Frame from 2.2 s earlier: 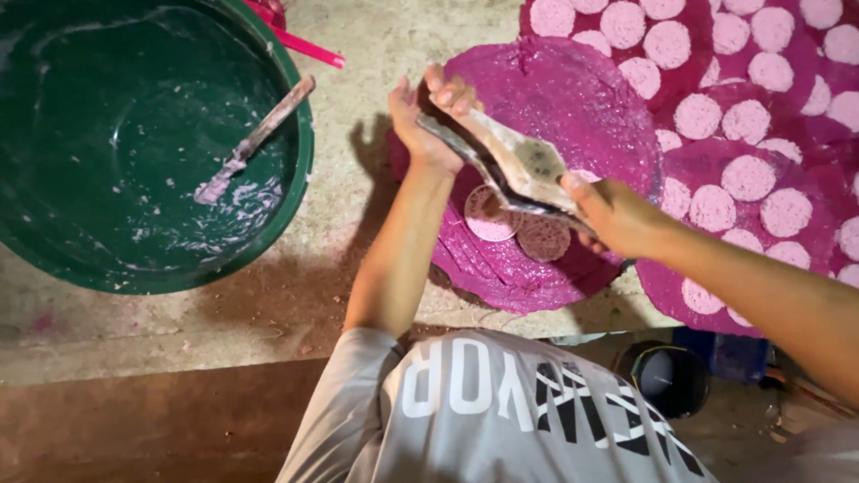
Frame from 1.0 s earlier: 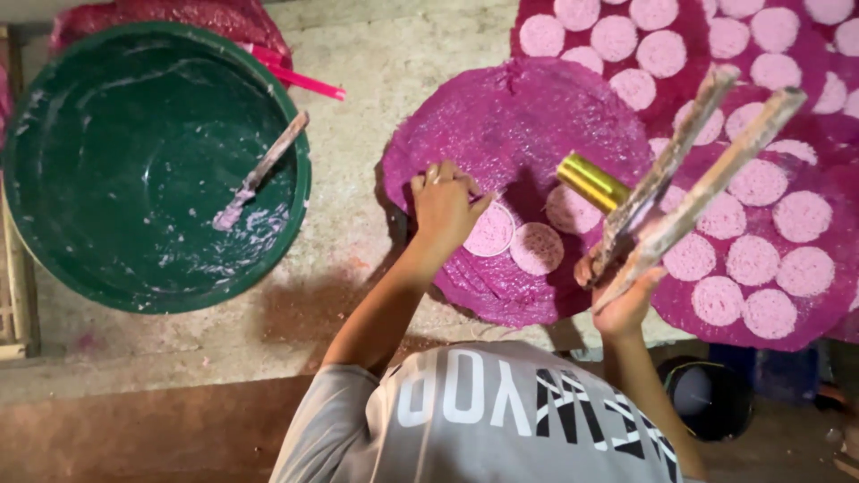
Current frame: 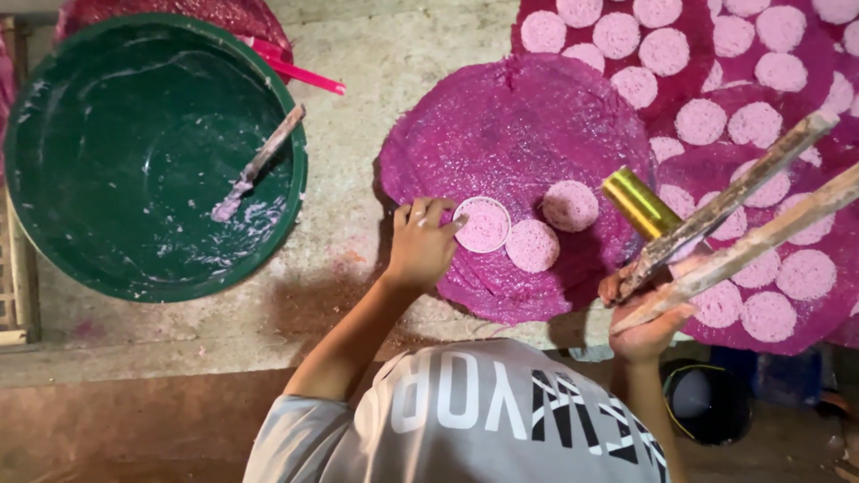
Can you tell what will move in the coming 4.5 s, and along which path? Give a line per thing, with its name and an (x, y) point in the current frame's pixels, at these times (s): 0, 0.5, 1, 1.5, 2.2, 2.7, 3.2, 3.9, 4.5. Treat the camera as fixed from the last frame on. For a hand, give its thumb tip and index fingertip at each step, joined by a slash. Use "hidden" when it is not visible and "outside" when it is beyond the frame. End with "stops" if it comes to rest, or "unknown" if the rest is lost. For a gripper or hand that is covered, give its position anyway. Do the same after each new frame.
wooden dough press with brass cylinder: (711, 244) (711, 238) (705, 236) (640, 200) (443, 158) (453, 140) (465, 138) (335, 447) (174, 374)
white ring mold: (481, 224) (488, 223) (480, 201) (457, 181) (437, 198) stops
left hand: (450, 240)/(465, 215) (487, 257)/(474, 181) (485, 237)/(460, 164) (467, 175)/(439, 126) (341, 113)/(362, 126) (356, 96)/(373, 113) (378, 82)/(391, 102) (353, 466)/(379, 427) (157, 403)/(193, 386)
right hand: (702, 316)/(638, 271) (705, 312)/(643, 265) (700, 303)/(639, 264) (654, 267)/(597, 250) (480, 153)/(513, 195) (485, 142)/(517, 167) (505, 138)/(537, 169) outside/(353, 418) (309, 321)/(324, 303)

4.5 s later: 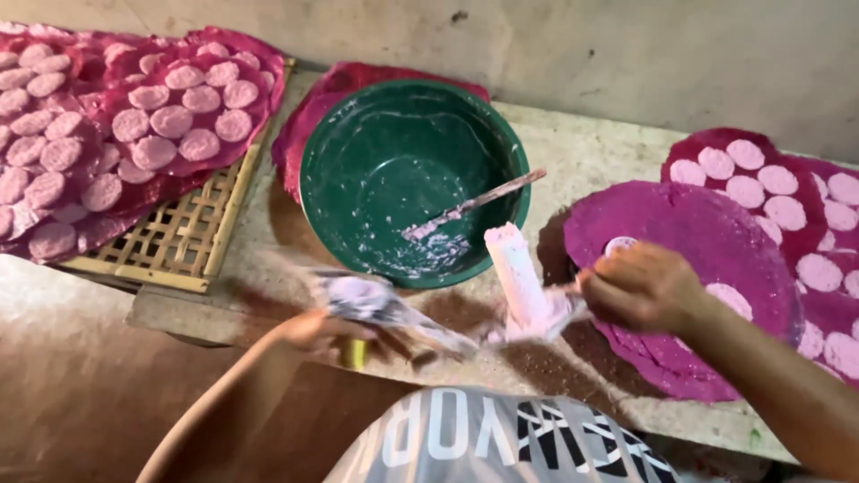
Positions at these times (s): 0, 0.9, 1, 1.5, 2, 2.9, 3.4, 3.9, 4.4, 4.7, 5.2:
wooden dough press with brass cylinder: (416, 311) (470, 306) (471, 308) (463, 297) (450, 286) (316, 231) (312, 236) (302, 246) (297, 245) (295, 250) (310, 241)
white ring mold: (623, 250) (623, 250) (623, 250) (623, 250) (623, 250) (623, 250) (623, 250) (630, 262) (683, 250) (681, 262) (681, 262)
pink dough disc with a hole: (623, 250) (623, 250) (623, 250) (623, 250) (623, 250) (623, 250) (623, 250) (623, 250) (623, 250) (633, 253) (650, 259)
left hand: (369, 336)/(388, 337) (451, 347)/(466, 329) (449, 347)/(465, 330) (446, 339)/(453, 327) (438, 332)/(439, 332) (348, 270)/(329, 245) (345, 276)/(327, 254) (332, 279)/(309, 251) (329, 275)/(310, 250) (327, 279)/(309, 255) (353, 266)/(335, 243)
right hand: (569, 296)/(584, 287) (545, 325)/(568, 340) (553, 320)/(554, 321) (563, 300)/(562, 270) (545, 291)/(549, 253) (494, 279)/(493, 293) (497, 270)/(509, 269) (599, 250)/(636, 221) (648, 254)/(728, 212) (604, 276)/(605, 252) (648, 267)/(674, 221)

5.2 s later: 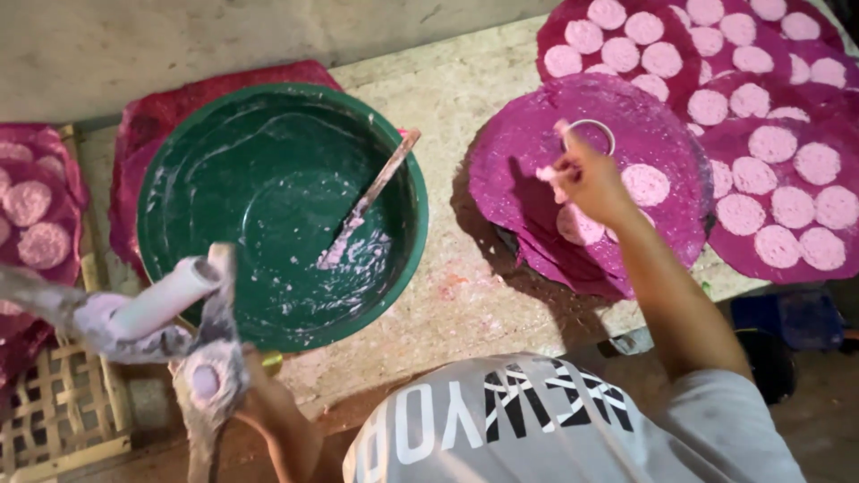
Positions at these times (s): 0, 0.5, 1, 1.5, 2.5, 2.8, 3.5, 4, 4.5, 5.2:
wooden dough press with brass cylinder: (188, 346) (289, 270) (134, 362) (293, 303) (199, 293) (211, 274) (202, 291) (181, 293) (210, 251) (249, 252)
dough-covered spatula: (369, 197) (369, 197) (376, 242) (404, 286) (344, 281) (322, 259) (316, 259) (355, 239) (352, 272) (398, 236)
left hand: (256, 342)/(222, 330) (320, 262)/(294, 244) (157, 355)/(120, 345) (319, 318)/(269, 266) (245, 302)/(217, 299) (255, 288)/(240, 283) (252, 300)/(227, 301) (217, 293)/(148, 268) (225, 269)/(163, 250) (253, 265)/(181, 230)
right hand: (556, 181)/(561, 126) (363, 292)/(323, 213) (395, 247)/(385, 242) (353, 327)/(330, 311) (357, 294)/(364, 313) (357, 286)/(340, 312) (334, 281)/(319, 302) (386, 271)/(359, 248) (369, 297)/(334, 273) (404, 257)/(380, 241)

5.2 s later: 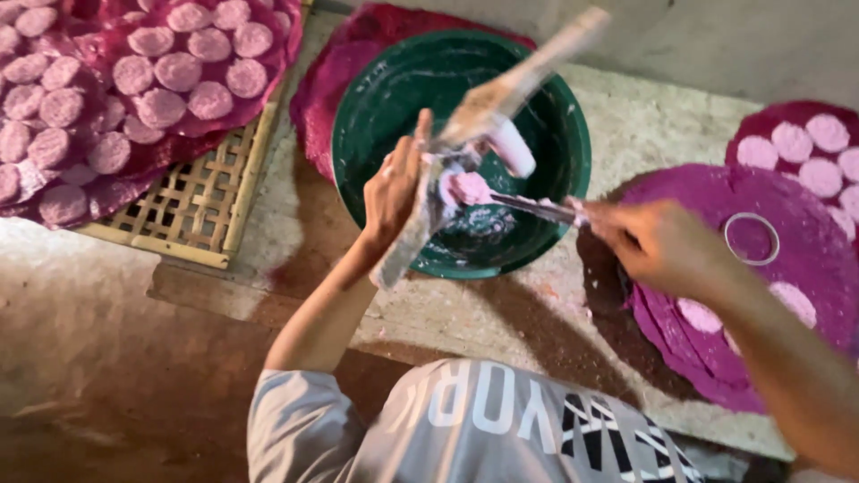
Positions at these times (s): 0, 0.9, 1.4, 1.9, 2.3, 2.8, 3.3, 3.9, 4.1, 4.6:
wooden dough press with brass cylinder: (450, 161) (419, 161) (444, 152) (437, 139) (457, 175) (314, 143) (619, 281) (759, 372) (809, 353) outside
dough-covered spatula: (570, 215) (571, 212) (532, 204) (536, 203) (550, 213) (516, 206) (503, 212) stops
left hand: (444, 174)/(414, 115) (444, 179)/(436, 158) (449, 175)/(430, 132) (464, 161)/(435, 123) (443, 185)/(436, 124) (342, 178)/(337, 150) (552, 321)/(572, 297) (752, 411)/(760, 392) (810, 403)/(822, 384) (747, 229)/(735, 198)
right hand: (591, 230)/(572, 208) (639, 263)/(595, 206) (563, 247)/(554, 217) (555, 236)/(548, 205) (558, 224)/(538, 210) (542, 232)/(523, 187) (789, 240)/(757, 143) (828, 411)/(849, 369) outside outside

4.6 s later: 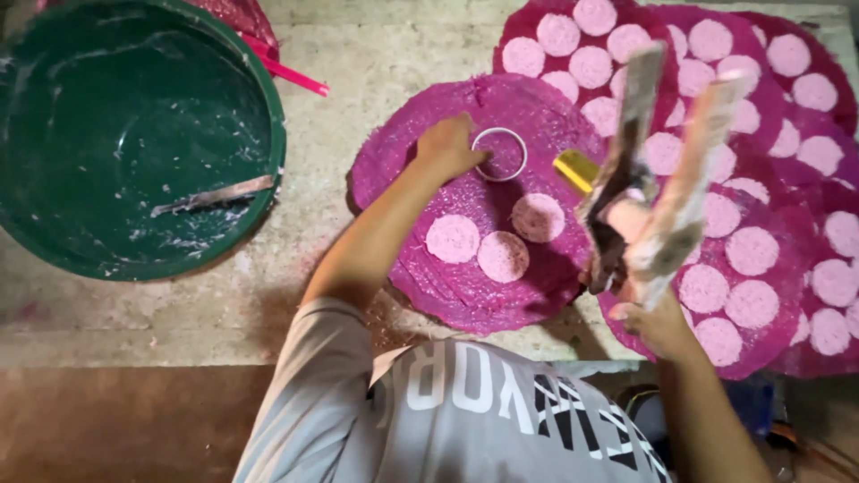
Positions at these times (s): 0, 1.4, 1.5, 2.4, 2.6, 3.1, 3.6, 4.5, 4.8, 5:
wooden dough press with brass cylinder: (644, 208) (435, 176) (440, 174) (472, 164) (465, 147) (470, 146) (523, 128) (628, 204) (628, 209) (622, 210)
white ring mold: (498, 154) (428, 193) (428, 193) (428, 193) (428, 193) (428, 193) (428, 193) (428, 193) (428, 193) (433, 200)
left hand: (489, 154)/(474, 122) (317, 116)/(335, 118) (332, 120)/(346, 121) (374, 100)/(389, 102) (366, 84)/(383, 87) (384, 100)/(430, 105) (427, 183)/(446, 144) (432, 205)/(452, 180) (427, 229)/(421, 149) (433, 235)/(430, 161)
right hand: (615, 313)/(611, 247) (480, 177)/(512, 234) (482, 177)/(512, 237) (513, 164)/(535, 216) (509, 151)/(530, 203) (509, 156)/(522, 194) (565, 176)/(527, 183) (632, 269)/(588, 237) (632, 273)/(584, 244) (624, 275)/(583, 241)

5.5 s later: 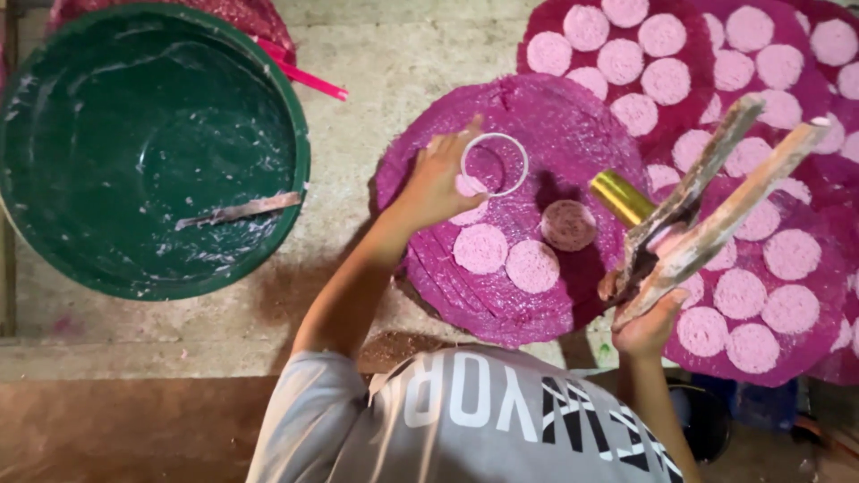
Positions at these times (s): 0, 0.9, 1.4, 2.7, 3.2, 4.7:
wooden dough press with brass cylinder: (687, 225) (548, 179) (516, 166) (658, 161) (701, 232) (707, 234)
white ring mold: (494, 165) (509, 189) stops
left hand: (484, 203)/(477, 121) (460, 76)/(483, 90) (427, 99)/(435, 115) (474, 209)/(490, 194) (483, 211)/(499, 196) (506, 216)/(516, 169)
right hand: (694, 301)/(635, 253) (603, 189)/(595, 243) (558, 162)/(583, 217) (696, 224)/(633, 242) (702, 293)/(642, 284) (697, 294)/(644, 277)

